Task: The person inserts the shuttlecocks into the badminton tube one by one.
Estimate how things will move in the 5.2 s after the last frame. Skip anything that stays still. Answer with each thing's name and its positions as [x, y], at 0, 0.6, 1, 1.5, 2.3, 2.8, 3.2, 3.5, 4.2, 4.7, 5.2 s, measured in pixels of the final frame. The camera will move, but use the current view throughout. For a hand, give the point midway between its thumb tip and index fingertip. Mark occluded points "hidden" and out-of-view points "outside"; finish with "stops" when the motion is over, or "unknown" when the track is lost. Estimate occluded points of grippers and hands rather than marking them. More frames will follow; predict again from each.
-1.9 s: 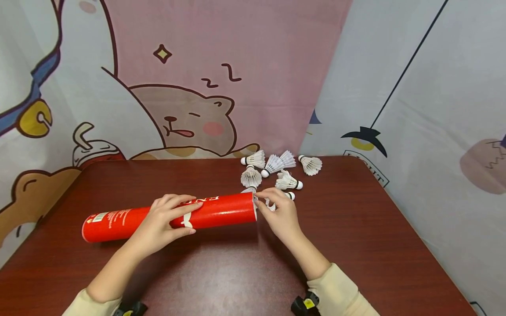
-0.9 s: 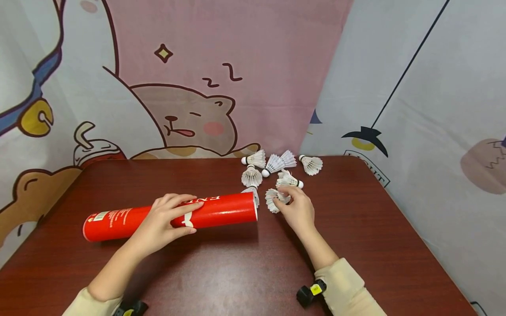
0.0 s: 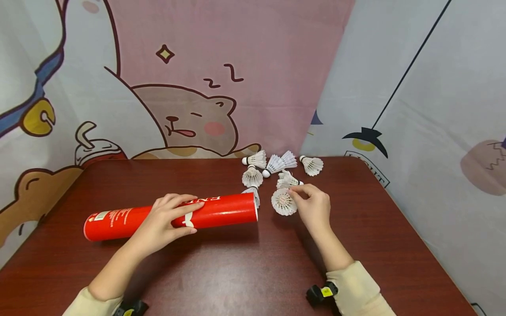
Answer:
white feather shuttlecock: [284, 201] [282, 200] [273, 204] [265, 208] [261, 212] hidden hidden hidden hidden hidden hidden
right hand: [296, 190] [296, 188] [288, 193] [277, 198] [265, 205] [262, 206] [266, 201] [278, 193] [317, 178] [330, 173] [330, 166]

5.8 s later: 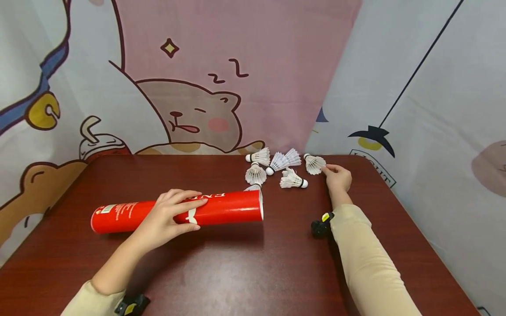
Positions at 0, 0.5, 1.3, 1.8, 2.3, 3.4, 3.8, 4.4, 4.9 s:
white feather shuttlecock: [315, 163] [317, 166] [310, 173] [292, 188] [274, 204] hidden hidden hidden hidden
right hand: [331, 166] [335, 168] [331, 171] [312, 183] [290, 195] [266, 204] [268, 201] [288, 183] [293, 175]

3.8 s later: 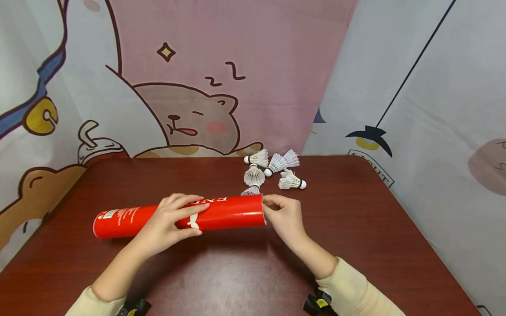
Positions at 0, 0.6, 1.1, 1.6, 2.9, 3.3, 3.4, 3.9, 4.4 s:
ruffled white feather shuttlecock: [291, 181] [291, 181] [288, 179] [286, 178] [289, 180] [288, 183] [288, 184] [283, 201] [272, 208]
right hand: [266, 203] [286, 184] [291, 176] [290, 175] [306, 176] [308, 179] [308, 180] [304, 194] [289, 200]

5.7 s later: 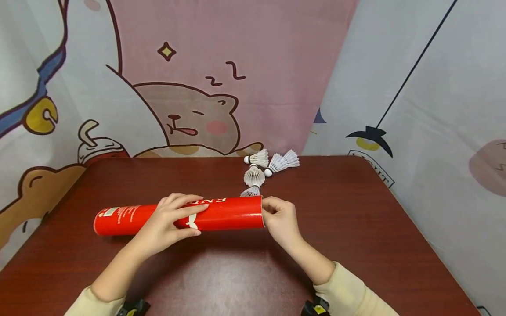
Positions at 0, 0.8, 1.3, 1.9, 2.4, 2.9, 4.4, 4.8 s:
lavender-white plastic shuttlecock: [291, 159] [291, 159] [291, 159] [291, 159] [291, 159] [290, 160] [299, 179] [280, 187]
right hand: [263, 209] [276, 191] [282, 189] [298, 175] [306, 165] [303, 167] [315, 183] [301, 193]

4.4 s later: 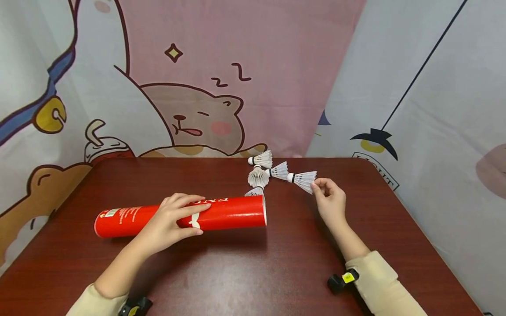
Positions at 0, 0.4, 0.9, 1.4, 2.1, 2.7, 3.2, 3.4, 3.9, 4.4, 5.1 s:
lavender-white plastic shuttlecock: [304, 180] [285, 188] [281, 195] [270, 207] [267, 212] hidden hidden hidden hidden hidden hidden
right hand: [319, 185] [306, 195] [299, 203] [285, 214] [273, 219] [265, 219] [273, 211] [282, 201] [293, 184] [296, 176] [294, 177]

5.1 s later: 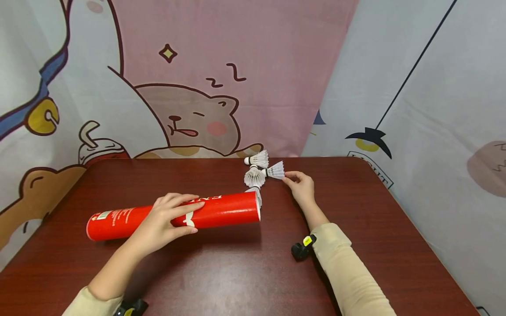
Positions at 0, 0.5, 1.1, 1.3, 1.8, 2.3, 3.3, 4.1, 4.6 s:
red badminton tube: [174, 217] [174, 217] [170, 214] [169, 213] [164, 211] [162, 210] stops
lavender-white plastic shuttlecock: [274, 171] [275, 171] [278, 175] [279, 173] [274, 168] [261, 176] [246, 186] hidden hidden
left hand: [206, 219] [206, 218] [202, 215] [200, 214] [195, 210] stops
right hand: [290, 176] [289, 176] [293, 178] [294, 178] [294, 175] [283, 183] [255, 196] [247, 194] [250, 194]

